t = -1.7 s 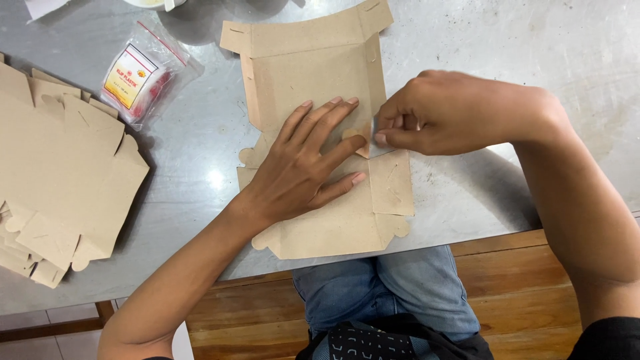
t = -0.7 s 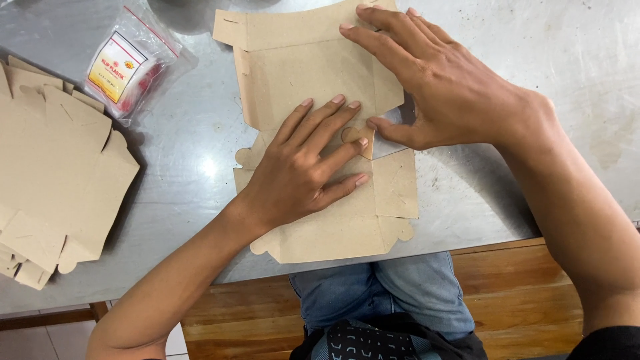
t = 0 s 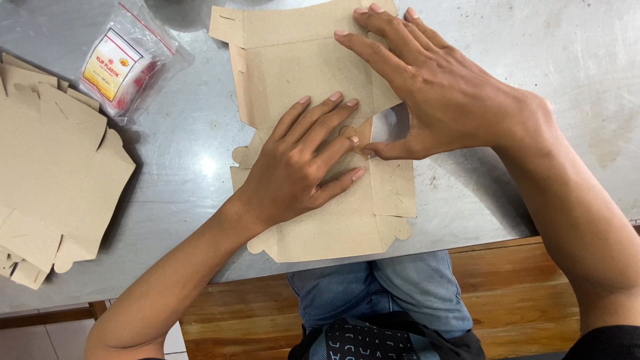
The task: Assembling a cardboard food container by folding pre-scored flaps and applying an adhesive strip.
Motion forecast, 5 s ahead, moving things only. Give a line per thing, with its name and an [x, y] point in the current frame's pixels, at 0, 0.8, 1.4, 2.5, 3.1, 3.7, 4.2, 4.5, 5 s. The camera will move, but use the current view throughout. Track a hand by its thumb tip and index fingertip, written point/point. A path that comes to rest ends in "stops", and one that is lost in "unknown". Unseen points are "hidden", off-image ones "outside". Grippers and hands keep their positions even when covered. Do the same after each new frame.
right hand: [365, 150]/[338, 35] [369, 123]/[343, 24] [371, 125]/[346, 22] [368, 140]/[337, 40] [372, 120]/[343, 35] [363, 148]/[339, 39] [367, 139]/[341, 41] [369, 116]/[341, 38] [367, 132]/[339, 41]

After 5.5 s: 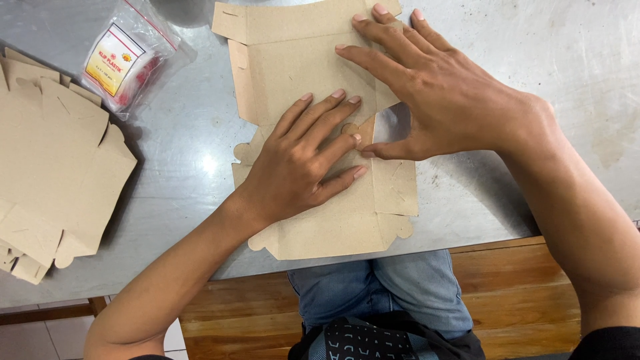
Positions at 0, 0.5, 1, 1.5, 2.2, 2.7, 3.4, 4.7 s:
left hand: [367, 166]/[355, 143] [366, 165]/[357, 139] [366, 164]/[354, 143] [368, 165]/[357, 141] [366, 165]/[351, 145] [366, 165]/[353, 144] [352, 158]/[339, 137] [265, 158]/[255, 166]
right hand: [366, 152]/[338, 47] [370, 133]/[344, 43] [372, 118]/[346, 38] [368, 140]/[343, 45] [370, 129]/[344, 43] [374, 118]/[346, 41] [360, 147]/[340, 45] [356, 139]/[273, 145]

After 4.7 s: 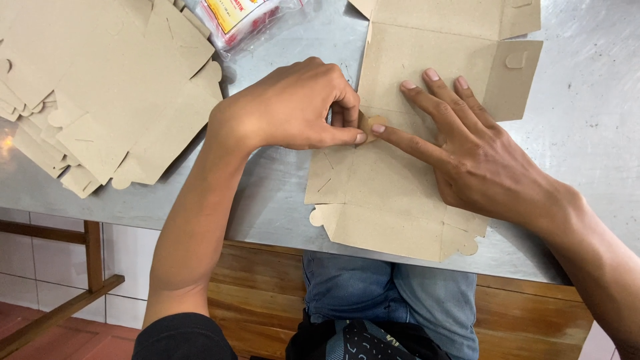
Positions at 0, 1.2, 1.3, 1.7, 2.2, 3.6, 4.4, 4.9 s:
left hand: [358, 138]/[344, 142] [355, 141]/[323, 125] [356, 142]/[323, 126] [350, 128]/[323, 119] [354, 109]/[320, 114] [356, 109]/[322, 116] [355, 139]/[327, 124] [350, 111]/[324, 116]

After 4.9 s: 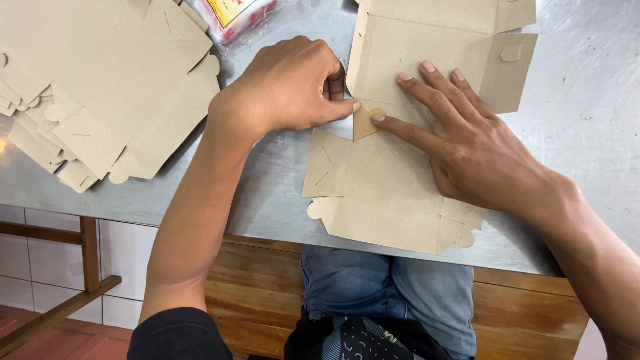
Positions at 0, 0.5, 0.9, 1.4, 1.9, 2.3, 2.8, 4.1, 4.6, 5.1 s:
brown die-cut cardboard food box blank: [414, 115] [414, 114] [414, 114] [414, 114] [414, 114] [415, 120] [418, 120] [437, 106] [423, 129] [417, 128]
left hand: [347, 104]/[321, 110] [350, 111]/[325, 113] [350, 130]/[325, 117] [351, 118]/[324, 115] [350, 116]/[324, 114] [351, 132]/[329, 118] [352, 112]/[327, 109] [297, 63]/[293, 91] [362, 74]/[376, 89] [364, 106]/[352, 101]
right hand: [446, 139]/[378, 116] [446, 140]/[379, 115] [442, 140]/[379, 116] [445, 141]/[379, 116] [443, 139]/[389, 111] [485, 138]/[435, 108] [474, 151]/[466, 144] [564, 87]/[571, 78] [493, 109]/[479, 89] [500, 125]/[490, 127]

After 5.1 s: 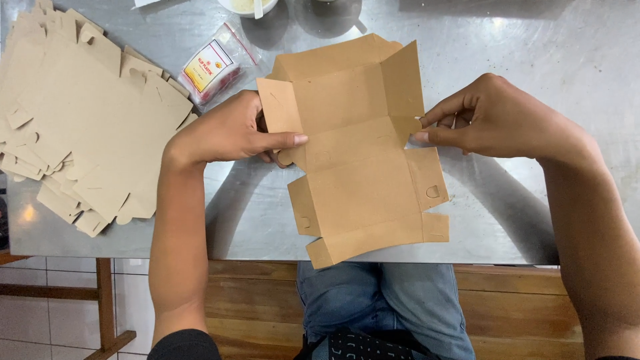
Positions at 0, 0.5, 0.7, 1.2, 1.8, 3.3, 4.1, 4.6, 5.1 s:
left hand: [305, 138]/[300, 136] [289, 76]/[265, 89] [352, 121]/[342, 104] [371, 147]/[371, 141] stops
right hand: [421, 139]/[416, 142] [414, 149]/[388, 144] [407, 145]/[392, 143] [404, 140]/[404, 137] [394, 120]/[395, 116] [392, 120]/[398, 117] [411, 147]/[411, 147] [400, 147]/[406, 145] [395, 122]/[400, 121]

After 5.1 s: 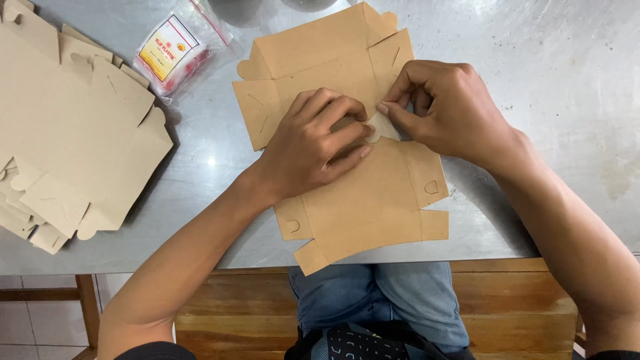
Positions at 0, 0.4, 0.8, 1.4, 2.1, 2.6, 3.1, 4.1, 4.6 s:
brown die-cut cardboard food box blank: [341, 138] [341, 138] [342, 138] [339, 141] [328, 139] [336, 137] [338, 138] [343, 140] [360, 143]
left hand: [369, 141]/[366, 135] [368, 141]/[365, 135] [367, 142]/[365, 135] [265, 172]/[245, 154] [267, 85]/[247, 87] [280, 73]/[254, 63] [295, 84]/[263, 48] [279, 106]/[245, 67] [306, 96]/[275, 75]
right hand: [391, 110]/[397, 109] [395, 126]/[402, 120] [404, 133]/[405, 132] [355, 132]/[351, 128] [268, 165]/[267, 142] [294, 163]/[302, 146] [279, 172]/[291, 136] [305, 179]/[317, 131] [307, 165]/[334, 114]

